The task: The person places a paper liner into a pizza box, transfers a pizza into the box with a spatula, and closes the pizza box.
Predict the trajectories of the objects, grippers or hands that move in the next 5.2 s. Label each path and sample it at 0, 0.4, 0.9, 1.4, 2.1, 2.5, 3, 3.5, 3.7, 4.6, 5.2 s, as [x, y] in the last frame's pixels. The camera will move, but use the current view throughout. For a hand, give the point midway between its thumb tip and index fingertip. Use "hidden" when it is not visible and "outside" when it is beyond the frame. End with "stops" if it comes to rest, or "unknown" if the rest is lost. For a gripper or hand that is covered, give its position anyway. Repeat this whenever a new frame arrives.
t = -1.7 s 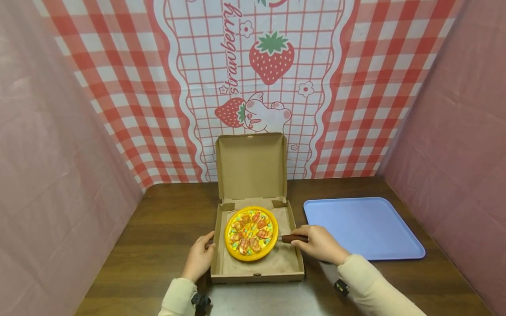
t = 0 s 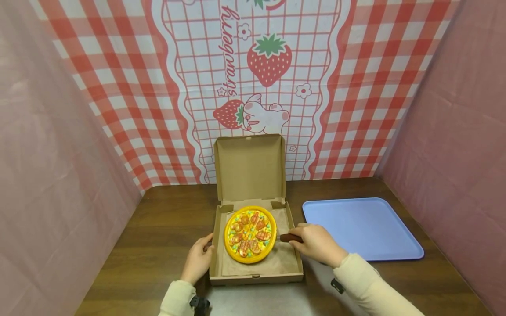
metal spatula with wooden handle: [282, 238] [284, 237] [284, 234] [289, 232] [293, 227] [295, 226] [298, 223] [298, 222] [298, 221] [315, 209] [366, 215]
right hand: [294, 239] [294, 236] [296, 235] [300, 234] [305, 229] [306, 227] [308, 226] [310, 224] [310, 223] [330, 214] [379, 219]

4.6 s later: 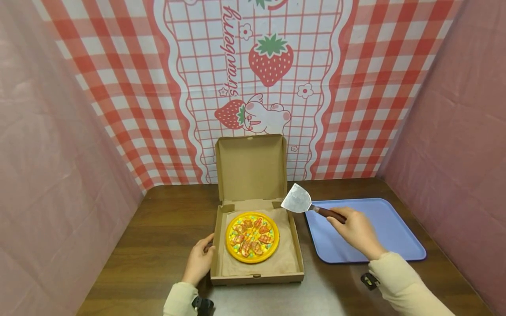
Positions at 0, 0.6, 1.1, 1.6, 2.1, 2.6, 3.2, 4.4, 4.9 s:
metal spatula with wooden handle: [317, 209] [368, 215] [400, 234] [400, 238] [400, 239] [400, 239] [395, 240] stops
left hand: [220, 239] [220, 239] [220, 239] [220, 239] [220, 239] [220, 239] [220, 237] [216, 190] [226, 188]
right hand: [332, 214] [381, 219] [413, 237] [416, 240] [415, 242] [415, 237] [377, 217] [302, 181] [291, 182]

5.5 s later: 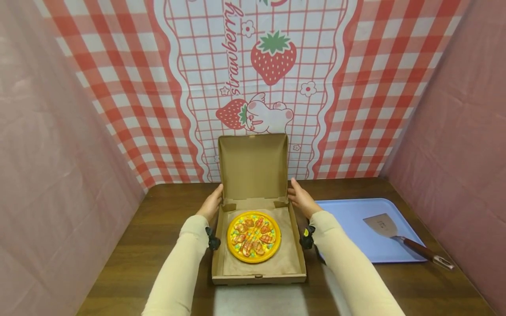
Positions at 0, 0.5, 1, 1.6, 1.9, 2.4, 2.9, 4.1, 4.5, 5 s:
cardboard pizza box: [255, 197] [255, 197] [255, 197] [255, 198] [256, 199] [256, 205] [257, 220] [258, 234] [258, 236] [258, 238]
left hand: [227, 186] [221, 188] [221, 190] [219, 192] [219, 195] [220, 200] [221, 210] [223, 233] [225, 240] [226, 245]
right hand: [295, 181] [298, 179] [299, 181] [299, 185] [301, 189] [301, 194] [300, 203] [303, 223] [299, 237] [298, 244]

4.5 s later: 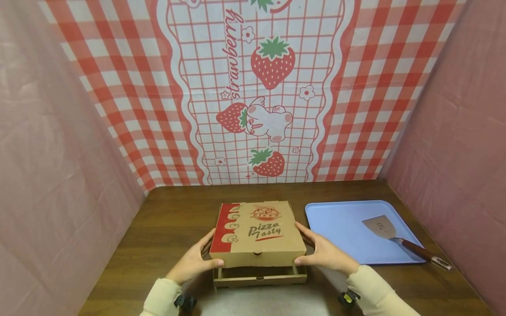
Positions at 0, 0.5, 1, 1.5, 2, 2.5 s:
right hand: [299, 238] [298, 245] stops

